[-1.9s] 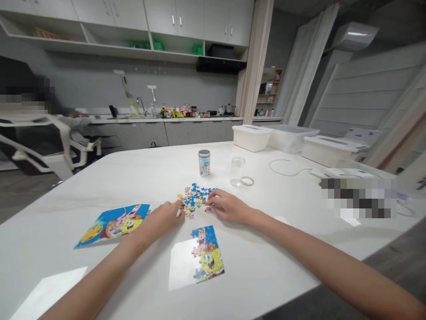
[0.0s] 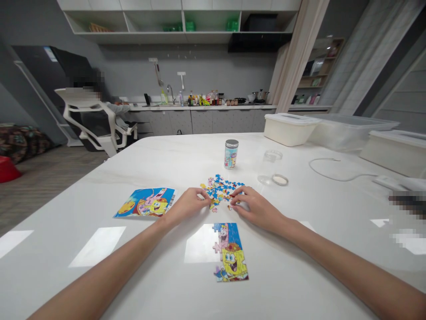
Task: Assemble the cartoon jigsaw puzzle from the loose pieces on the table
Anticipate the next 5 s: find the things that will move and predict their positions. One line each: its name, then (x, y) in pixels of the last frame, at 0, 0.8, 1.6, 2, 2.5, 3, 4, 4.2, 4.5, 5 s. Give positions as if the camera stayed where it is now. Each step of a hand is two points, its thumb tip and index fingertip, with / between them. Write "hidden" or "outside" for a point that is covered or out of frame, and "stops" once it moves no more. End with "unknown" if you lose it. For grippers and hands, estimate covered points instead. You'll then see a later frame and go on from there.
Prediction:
left hand: (211, 201)/(210, 204) (212, 202)/(211, 205) (229, 209)/(227, 214) (229, 207)/(227, 212) (228, 213)/(225, 212) (228, 213)/(227, 213) (228, 211)/(226, 214) (229, 210)/(226, 214) (228, 208)/(226, 213) (227, 207)/(226, 211)

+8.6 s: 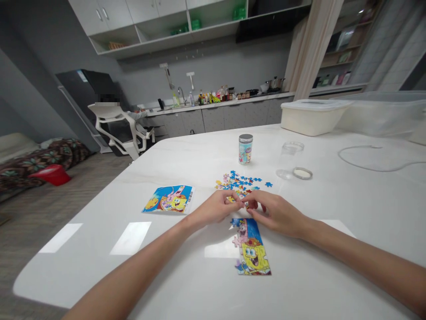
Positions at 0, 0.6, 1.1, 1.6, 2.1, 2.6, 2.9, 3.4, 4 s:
left hand: (245, 204)/(241, 209) (245, 207)/(241, 210) (247, 206)/(239, 211) (247, 213)/(240, 213) (249, 213)/(241, 217) (248, 208)/(244, 210) (248, 207)/(243, 209) (248, 209)/(243, 209) (243, 204)/(241, 206)

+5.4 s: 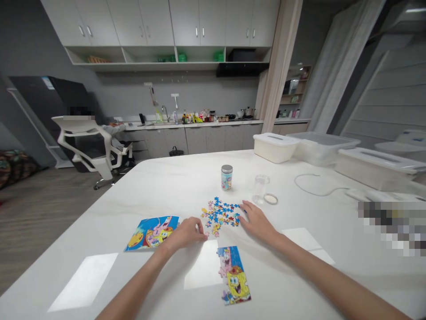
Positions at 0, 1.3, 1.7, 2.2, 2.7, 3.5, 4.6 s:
left hand: (205, 237)/(201, 236) (208, 233)/(216, 231) (213, 233)/(215, 237) (208, 223)/(206, 226) (202, 231)/(200, 233) (205, 230)/(200, 237) (206, 229)/(200, 238)
right hand: (240, 216)/(239, 207) (235, 221)/(231, 215) (236, 221)/(232, 220) (238, 222)/(233, 222) (236, 226)/(228, 224) (235, 223)/(229, 222) (237, 222)/(227, 217)

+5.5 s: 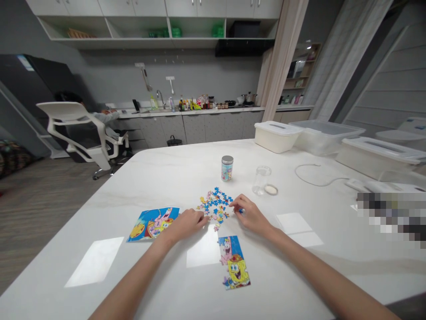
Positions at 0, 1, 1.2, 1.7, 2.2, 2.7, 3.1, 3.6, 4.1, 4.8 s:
red jigsaw piece: (232, 205) (226, 223) (224, 225) (221, 240) (221, 252) (223, 255) (225, 253) (227, 253) (226, 254) (227, 258)
left hand: (208, 217)/(200, 228) (221, 231)/(220, 219) (221, 232)/(222, 220) (219, 245)/(221, 236) (220, 258)/(220, 246) (222, 262)/(223, 249) (221, 255)/(224, 250) (221, 257)/(226, 250) (223, 258)/(226, 249) (221, 257)/(224, 256)
right hand: (239, 211)/(230, 209) (226, 222)/(227, 211) (226, 224)/(226, 213) (222, 241)/(221, 226) (223, 253)/(220, 241) (223, 251)/(223, 244) (227, 258)/(223, 245) (226, 257)/(222, 244) (226, 258)/(224, 246) (228, 267)/(224, 256)

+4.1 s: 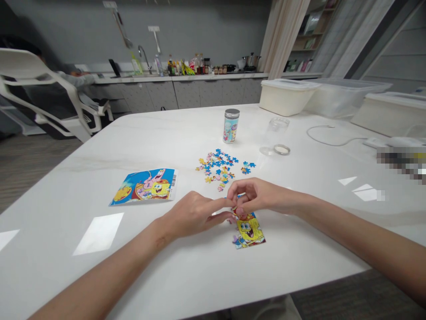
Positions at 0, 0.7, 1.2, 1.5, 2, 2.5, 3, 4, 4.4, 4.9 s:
red jigsaw piece: (234, 211) (235, 216) (234, 209) (240, 180) (240, 180) (237, 182) (237, 184) hidden hidden (241, 180)
pink and yellow jigsaw piece: (221, 188) (221, 188) (221, 188) (221, 188) (221, 186) (218, 188) (218, 188) (221, 194) (228, 192) (234, 210)
left hand: (231, 216)/(233, 207) (227, 215)/(230, 216) (226, 212)/(227, 215) (225, 213)/(225, 217) (217, 194)/(219, 190) (212, 193)/(213, 192) (209, 191)/(212, 190) (214, 198)/(216, 196) (223, 202)/(220, 205) (229, 248)/(237, 245)
right hand: (235, 215)/(231, 204) (238, 224)/(232, 214) (235, 212)/(229, 201) (239, 182)/(239, 181) (241, 179)/(239, 180) (241, 182)/(238, 184) (240, 183)/(236, 186) (234, 194)/(227, 189) (231, 192)/(229, 193) (232, 206)/(230, 206)

